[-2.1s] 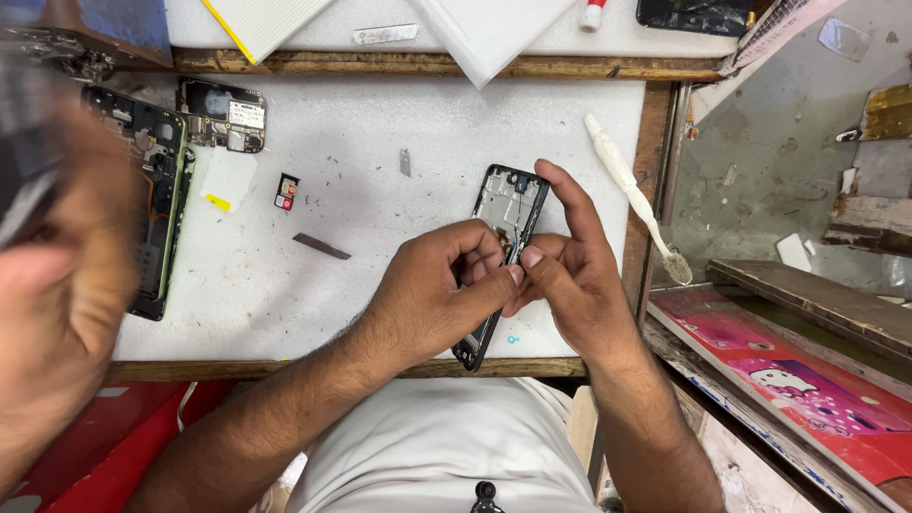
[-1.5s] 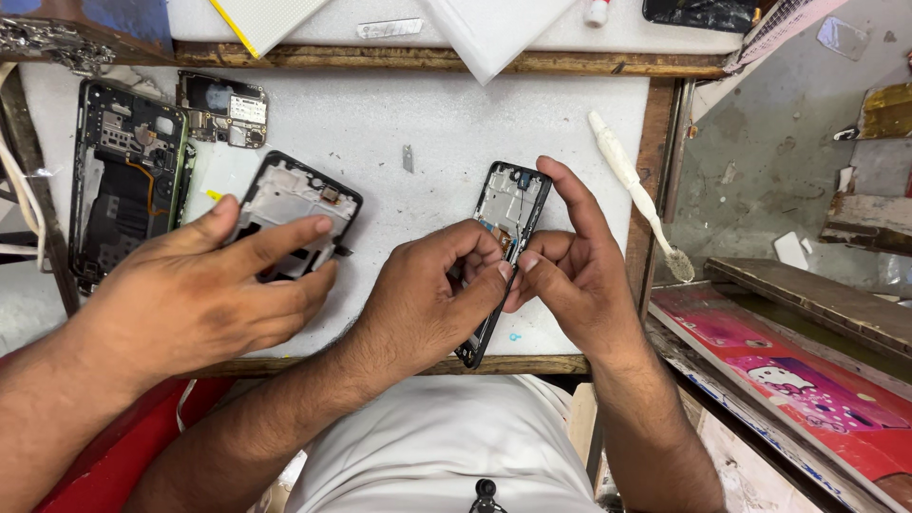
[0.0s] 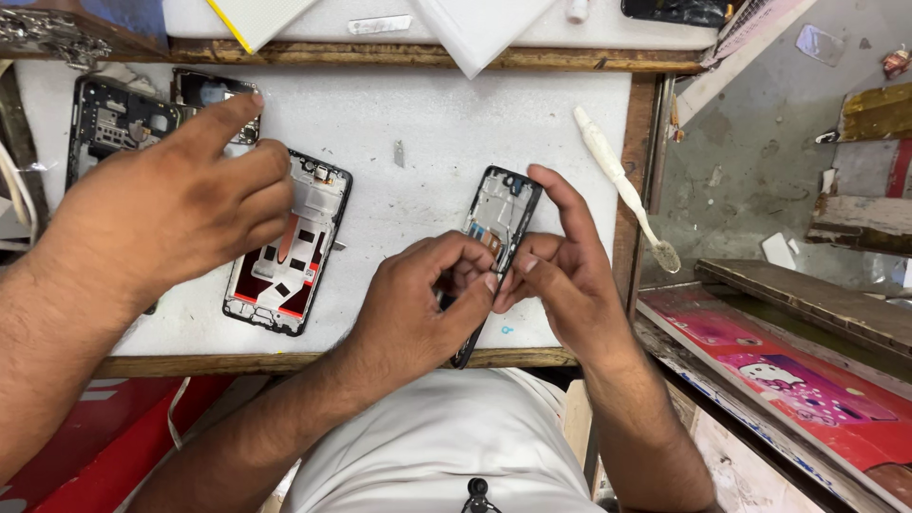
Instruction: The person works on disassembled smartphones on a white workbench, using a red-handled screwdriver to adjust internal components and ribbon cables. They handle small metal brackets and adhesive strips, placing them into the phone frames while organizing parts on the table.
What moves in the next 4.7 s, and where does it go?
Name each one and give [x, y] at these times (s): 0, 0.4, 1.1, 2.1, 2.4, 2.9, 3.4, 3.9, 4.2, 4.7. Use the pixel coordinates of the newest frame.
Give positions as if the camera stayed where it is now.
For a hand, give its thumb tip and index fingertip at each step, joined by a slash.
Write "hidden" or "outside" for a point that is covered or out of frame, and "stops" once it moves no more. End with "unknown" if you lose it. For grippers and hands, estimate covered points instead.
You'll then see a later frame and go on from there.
phone frame with orange ribbon cable: [486, 264] [500, 273] [504, 283] [505, 281] [511, 279] stops
left hand: [490, 283]/[488, 270] [502, 326]/[498, 310] [506, 333]/[496, 332] [507, 334]/[497, 330] [507, 333]/[497, 328] [508, 334]/[498, 328] [507, 327]/[499, 323] [506, 324]/[501, 320] [512, 334]/[501, 319] [519, 338]/[507, 320]
right hand: [526, 263]/[538, 174] [531, 306]/[569, 214] [538, 320]/[571, 233] [537, 304]/[574, 233] [545, 320]/[586, 233] [537, 314]/[584, 227] [533, 311]/[579, 223] [549, 308]/[585, 216] [555, 319]/[588, 228] [548, 311]/[586, 233]

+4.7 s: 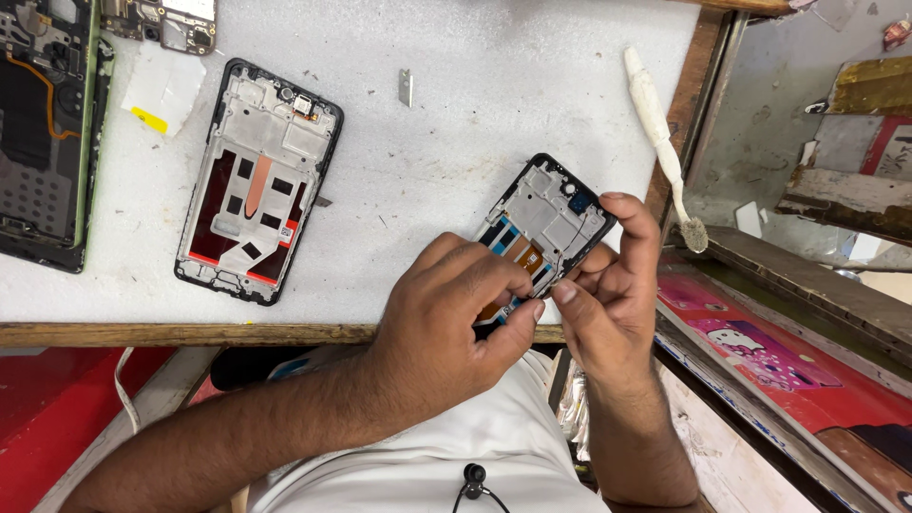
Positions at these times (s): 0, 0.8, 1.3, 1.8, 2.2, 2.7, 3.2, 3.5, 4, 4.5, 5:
phone frame with orange ribbon cable: [524, 249] [526, 253] [523, 251] [523, 250] [524, 249] [521, 247] [506, 234] [517, 246] [508, 229] stops
left hand: [530, 311]/[519, 291] [536, 317]/[525, 300] [536, 322]/[521, 306] [539, 321]/[523, 301] [536, 316]/[520, 300] [536, 324]/[525, 291] [469, 274]/[468, 215] [474, 275]/[493, 215] [472, 265]/[480, 187] [473, 260]/[485, 188] [475, 260]/[490, 189]
right hand: [559, 282]/[611, 197] [561, 286]/[614, 220] [564, 307]/[626, 224] [567, 297]/[628, 230] [567, 297]/[628, 219] [596, 281]/[632, 214] [580, 241]/[604, 185] [584, 234]/[622, 167] [551, 249]/[589, 166] [544, 247]/[581, 173] [549, 249]/[609, 157]

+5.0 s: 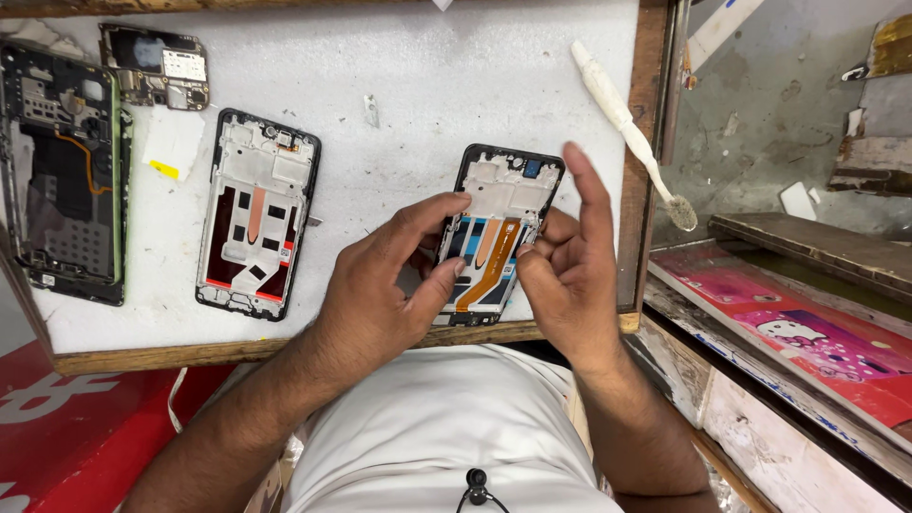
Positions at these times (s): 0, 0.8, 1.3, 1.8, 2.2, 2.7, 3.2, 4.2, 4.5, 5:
phone frame with orange ribbon cable: [494, 235] [500, 236] [499, 233] [503, 229] [502, 230] [497, 225] [486, 239] [479, 237] [484, 235] [469, 236]
left hand: [460, 266]/[463, 197] [522, 226]/[486, 105] [524, 225]/[495, 110] [521, 220]/[504, 116] [520, 217]/[500, 115] [492, 219]/[507, 166] [470, 222]/[480, 168] [450, 334]/[446, 287] [447, 333]/[441, 291] [442, 327]/[431, 293]
right hand: [535, 248]/[577, 153] [541, 263]/[575, 163] [532, 255]/[572, 162] [543, 255]/[579, 159] [539, 253]/[574, 161] [552, 237]/[573, 154] [647, 261]/[615, 272] [511, 263]/[520, 236] [513, 260]/[523, 225] [590, 253]/[585, 271]

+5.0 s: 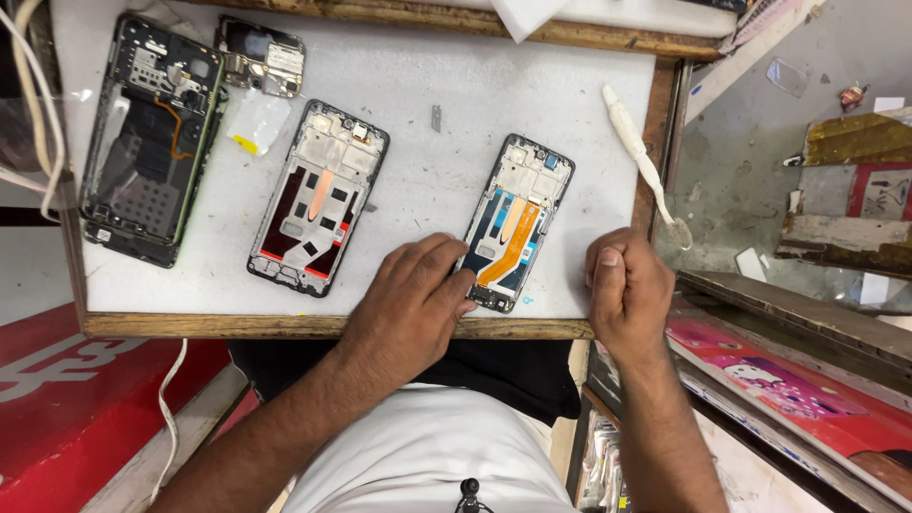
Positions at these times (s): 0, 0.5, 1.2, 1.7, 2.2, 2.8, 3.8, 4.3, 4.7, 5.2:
left hand: [473, 306]/[467, 273] [471, 308]/[466, 270] [469, 304]/[465, 273] [470, 306]/[465, 275] [466, 308]/[464, 279] [448, 335]/[450, 308] unknown
right hand: [607, 244]/[600, 264] [511, 230]/[514, 186] [489, 235]/[497, 190] [490, 248]/[487, 199] [491, 250]/[494, 193] [547, 332]/[532, 332] [480, 437]/[475, 428] [462, 452]/[451, 406] [484, 445]/[468, 411] outside

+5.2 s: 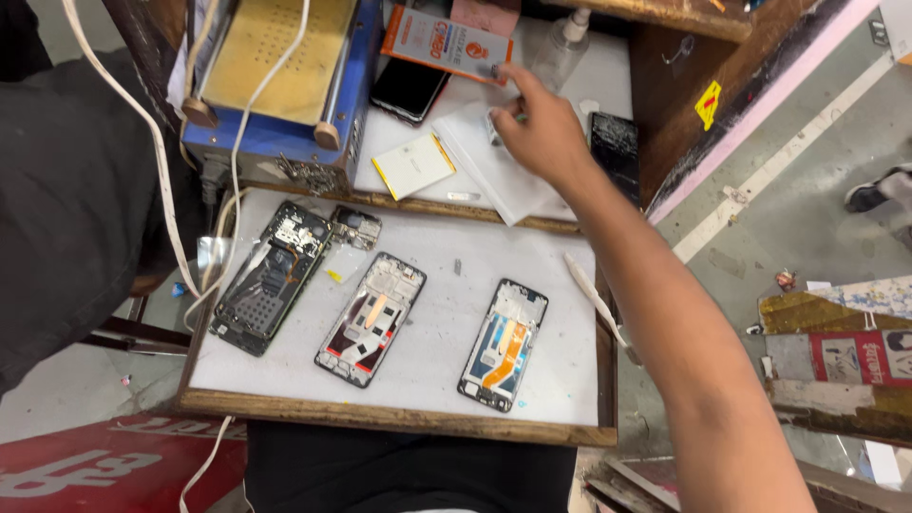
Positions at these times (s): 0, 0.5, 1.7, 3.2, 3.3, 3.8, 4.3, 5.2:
white toothbrush: [598, 304] [598, 304] [598, 304] [598, 304] [598, 304] [598, 304] [611, 320] [570, 160]
left hand: [243, 483]/[241, 469] [200, 463]/[198, 453] [428, 424]/[424, 405] [476, 410]/[475, 380] [476, 409]/[474, 380] [438, 393]/[436, 370] [380, 365]/[372, 357] [366, 391]/[360, 381]
right hand: [500, 115]/[504, 73] [475, 21]/[464, 30] [656, 409]/[653, 406] [565, 383]/[556, 390] [567, 385]/[558, 396] [582, 384]/[573, 392] [612, 350]/[620, 325] [567, 178]/[571, 161]

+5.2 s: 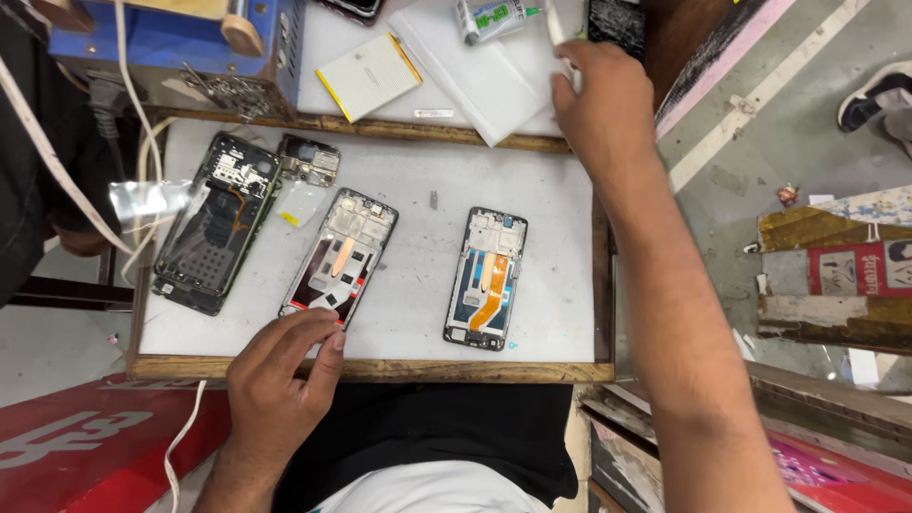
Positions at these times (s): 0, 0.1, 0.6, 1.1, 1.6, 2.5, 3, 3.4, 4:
phone frame with red-edged cutouts: [339, 262] [339, 262] [339, 262] [339, 262] [339, 262] [357, 267] [363, 272] [374, 266] [395, 276]
white toothbrush: [563, 54] [567, 56] [581, 93] stops
left hand: [340, 334]/[333, 325] [336, 341]/[329, 333] [436, 369]/[428, 355] [483, 367]/[483, 334] [478, 366]/[478, 338] [371, 327]/[349, 273] [369, 329]/[342, 277] [333, 313]/[352, 284] [355, 327]/[368, 295]
right hand: [560, 78]/[564, 55] [557, 66]/[566, 44] [598, 290]/[586, 302] [528, 313]/[529, 283] [550, 311]/[550, 289] [581, 296]/[585, 294] [586, 290]/[583, 301] [581, 289]/[576, 292] [506, 274]/[512, 258]

